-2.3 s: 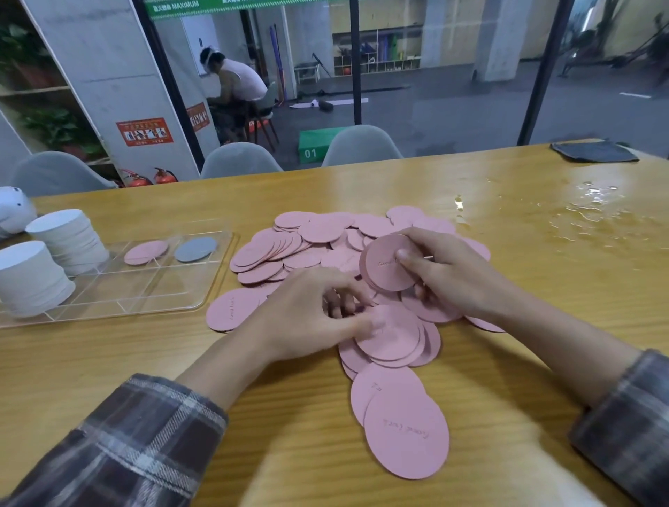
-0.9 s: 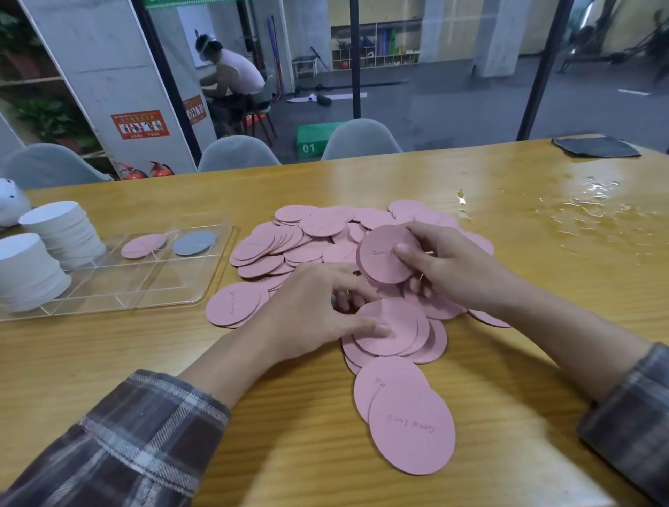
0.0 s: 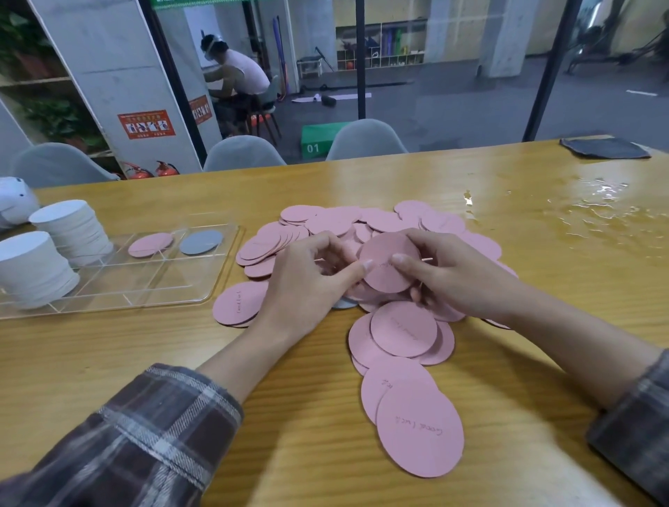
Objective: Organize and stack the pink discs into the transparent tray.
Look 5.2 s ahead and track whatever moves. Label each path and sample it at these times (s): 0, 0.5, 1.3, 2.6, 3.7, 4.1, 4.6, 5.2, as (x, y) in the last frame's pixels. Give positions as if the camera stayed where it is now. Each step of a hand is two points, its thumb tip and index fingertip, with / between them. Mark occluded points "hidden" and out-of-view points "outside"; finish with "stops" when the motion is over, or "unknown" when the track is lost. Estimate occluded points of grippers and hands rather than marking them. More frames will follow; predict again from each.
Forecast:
pink disc: (379, 340) (379, 340) (379, 340) (387, 267) hidden hidden hidden hidden
pink disc: hidden hidden hidden (385, 350) (386, 267) hidden hidden hidden
pink disc with writing: (420, 430) (420, 430) (420, 430) (420, 430) (420, 430) (420, 430) (385, 381) (363, 354)
pink disc with writing: (398, 392) (398, 392) (398, 392) (398, 392) (398, 392) (398, 392) (371, 374) (355, 356)
left hand: (369, 263)/(353, 267) (387, 322)/(382, 295) (372, 275)/(354, 276) (367, 262)/(352, 264) (362, 262)/(350, 266) (401, 341)/(383, 328) (390, 354)/(398, 334) (376, 357)/(375, 327)
right hand: (394, 254)/(385, 260) (406, 247)/(406, 259) (394, 255)/(383, 254) (392, 254)/(385, 261) (393, 241)/(381, 264) (404, 241)/(394, 252) (400, 248)/(391, 256) (401, 247)/(391, 255)

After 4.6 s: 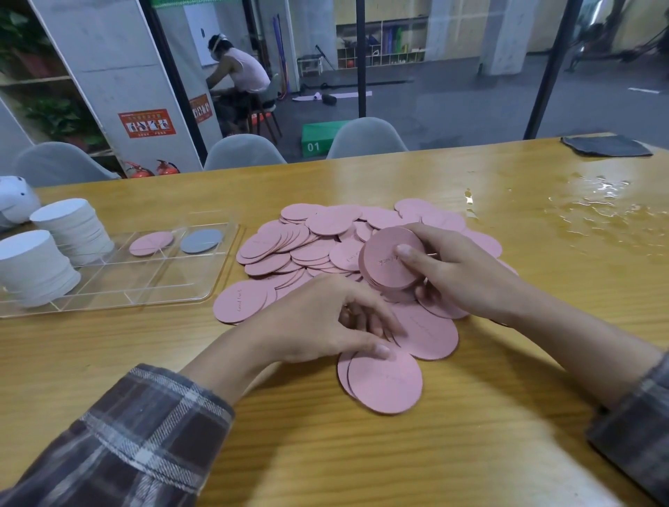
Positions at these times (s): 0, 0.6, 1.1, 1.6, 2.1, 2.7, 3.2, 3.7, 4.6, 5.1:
stack of pink discs: (392, 258) (392, 259) (393, 262) (380, 272) (392, 257) (390, 261) (395, 249) (406, 243) (394, 259) (401, 249)
pink disc with writing: (385, 378) (363, 352) (372, 274) (378, 272) hidden hidden hidden hidden hidden hidden
pink disc with writing: (370, 371) (355, 354) (355, 345) (355, 345) (355, 345) (375, 267) hidden hidden hidden hidden
pink disc with writing: (425, 331) (425, 331) (425, 331) (425, 331) (425, 331) (425, 331) (425, 331) (412, 339) (392, 257) hidden
pink disc with writing: hidden hidden (414, 327) (414, 327) (414, 327) (414, 327) (414, 327) (400, 337) (388, 337) (388, 337)
left hand: (390, 352)/(397, 332) (375, 354)/(375, 325) (355, 262)/(349, 255) (361, 255)/(354, 252) (360, 356)/(363, 318) (358, 261)/(343, 259) (391, 277)/(367, 282) (410, 350)/(405, 313) (372, 261)/(359, 256) (399, 345)/(393, 313)
right hand: (400, 246)/(391, 254) (401, 245)/(390, 253) (400, 238)/(391, 264) (384, 261)/(368, 264) (402, 247)/(391, 256) (399, 241)/(385, 262) (403, 237)/(399, 256) (415, 231)/(407, 241) (399, 237)/(376, 236) (405, 234)/(388, 227)

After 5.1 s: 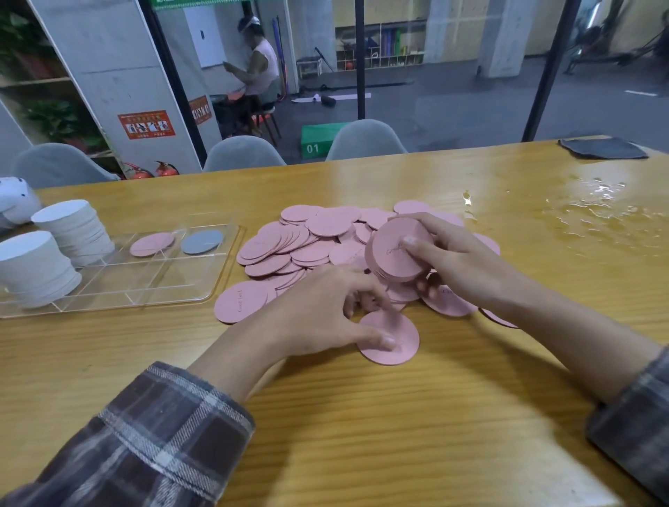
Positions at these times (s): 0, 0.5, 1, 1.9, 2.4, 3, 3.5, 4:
stack of pink discs: (400, 250) (398, 256) (388, 262) (406, 246) (407, 245) (398, 257) (394, 260) (404, 250)
pink disc with writing: (388, 337) (377, 275) hidden hidden hidden hidden hidden hidden
pink disc with writing: hidden hidden hidden (352, 276) (376, 314) (384, 272) hidden hidden
left hand: (398, 344)/(393, 313) (364, 259)/(359, 255) (362, 249)/(355, 252) (351, 285)/(348, 268) (385, 316)/(375, 283) (374, 263)/(368, 249) (373, 258)/(362, 255) (370, 305)/(373, 264)
right hand: (405, 235)/(388, 228) (404, 233)/(378, 238) (388, 255)/(371, 244) (416, 228)/(397, 223) (417, 227)/(399, 220) (402, 233)/(374, 233) (396, 250)/(380, 228) (412, 234)/(394, 216)

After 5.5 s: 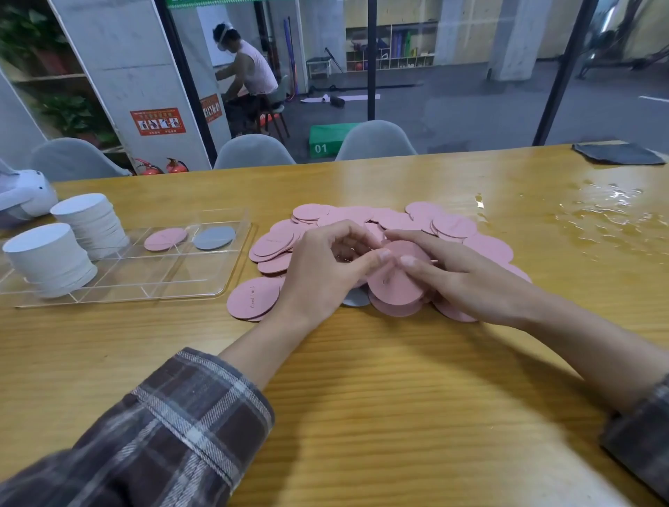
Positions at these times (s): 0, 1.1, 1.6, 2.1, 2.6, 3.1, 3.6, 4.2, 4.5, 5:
stack of pink discs: (399, 272) (417, 252) (418, 252) (409, 258) (403, 262) (409, 258) (405, 262) (406, 260) (408, 258) (401, 262)
pink disc with writing: hidden (346, 263) (350, 285) (393, 269) hidden hidden hidden hidden hidden hidden
pink disc with writing: hidden hidden (358, 304) (361, 308) (361, 308) (361, 308) (361, 308) (360, 309) (372, 286) hidden
left hand: (386, 255)/(376, 252) (352, 271)/(348, 267) (355, 286)/(355, 261) (372, 263)/(366, 257) (375, 259)/(365, 258) (352, 274)/(349, 268) (384, 260)/(373, 258) (365, 307)/(365, 287) (357, 267)/(353, 266) (377, 262)/(370, 261)
right hand: (404, 256)/(383, 233) (420, 245)/(414, 213) (421, 243)/(415, 214) (415, 242)/(396, 218) (408, 253)/(396, 217) (414, 245)/(401, 216) (407, 248)/(396, 217) (406, 258)/(397, 213) (410, 252)/(401, 212) (403, 258)/(398, 215)

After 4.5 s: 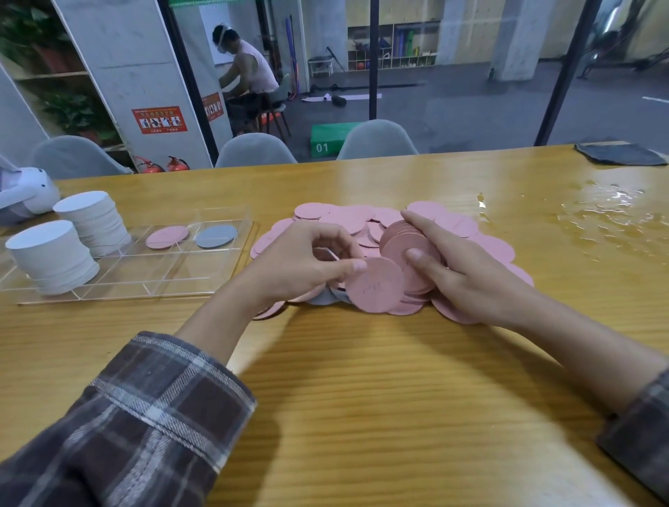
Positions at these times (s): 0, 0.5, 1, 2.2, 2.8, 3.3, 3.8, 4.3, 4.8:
stack of pink discs: (410, 257) (403, 261) (389, 260) (345, 269) (350, 267) (345, 267) (349, 263) (351, 267) (351, 270)
pink disc with writing: hidden hidden hidden (265, 305) (340, 275) hidden hidden hidden hidden
pink disc: hidden hidden hidden hidden (277, 300) (277, 300) (279, 307) (332, 267) hidden
left hand: (359, 266)/(354, 265) (379, 261)/(372, 260) (290, 285)/(287, 271) (270, 296)/(281, 280) (315, 268)/(311, 266) (319, 263)/(318, 254) (285, 304)/(284, 285) (320, 273)/(310, 266) (325, 269)/(307, 259)
right hand: (412, 251)/(403, 211) (405, 257)/(400, 214) (391, 254)/(385, 213) (346, 261)/(339, 222) (358, 244)/(341, 223) (341, 266)/(340, 225) (349, 259)/(338, 220) (357, 247)/(337, 237) (347, 262)/(335, 236)

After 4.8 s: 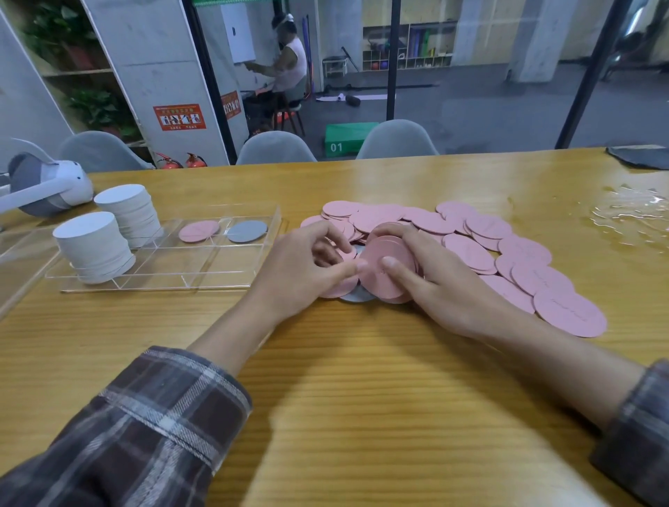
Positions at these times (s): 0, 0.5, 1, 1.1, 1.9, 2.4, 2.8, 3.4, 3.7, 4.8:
stack of pink discs: (389, 268) (390, 264) (400, 254) (403, 251) (397, 256) (387, 265) (392, 240) (397, 244) (400, 247) (333, 233)
pink disc: hidden (336, 279) (338, 274) (352, 283) (366, 284) (380, 271) hidden hidden hidden hidden
left hand: (362, 266)/(345, 256) (349, 300)/(336, 273) (336, 291)/(338, 290) (348, 302)/(350, 301) (357, 277)/(353, 265) (376, 261)/(362, 247) (373, 262)/(371, 217) (383, 258)/(371, 208) (385, 252)/(378, 207) (315, 224)/(319, 215)
right hand: (385, 260)/(373, 234) (393, 255)/(380, 230) (400, 246)/(389, 226) (403, 241)/(394, 221) (398, 246)/(383, 228) (383, 262)/(370, 234) (393, 248)/(402, 194) (397, 257)/(415, 203) (406, 254)/(417, 209) (348, 223)/(347, 222)

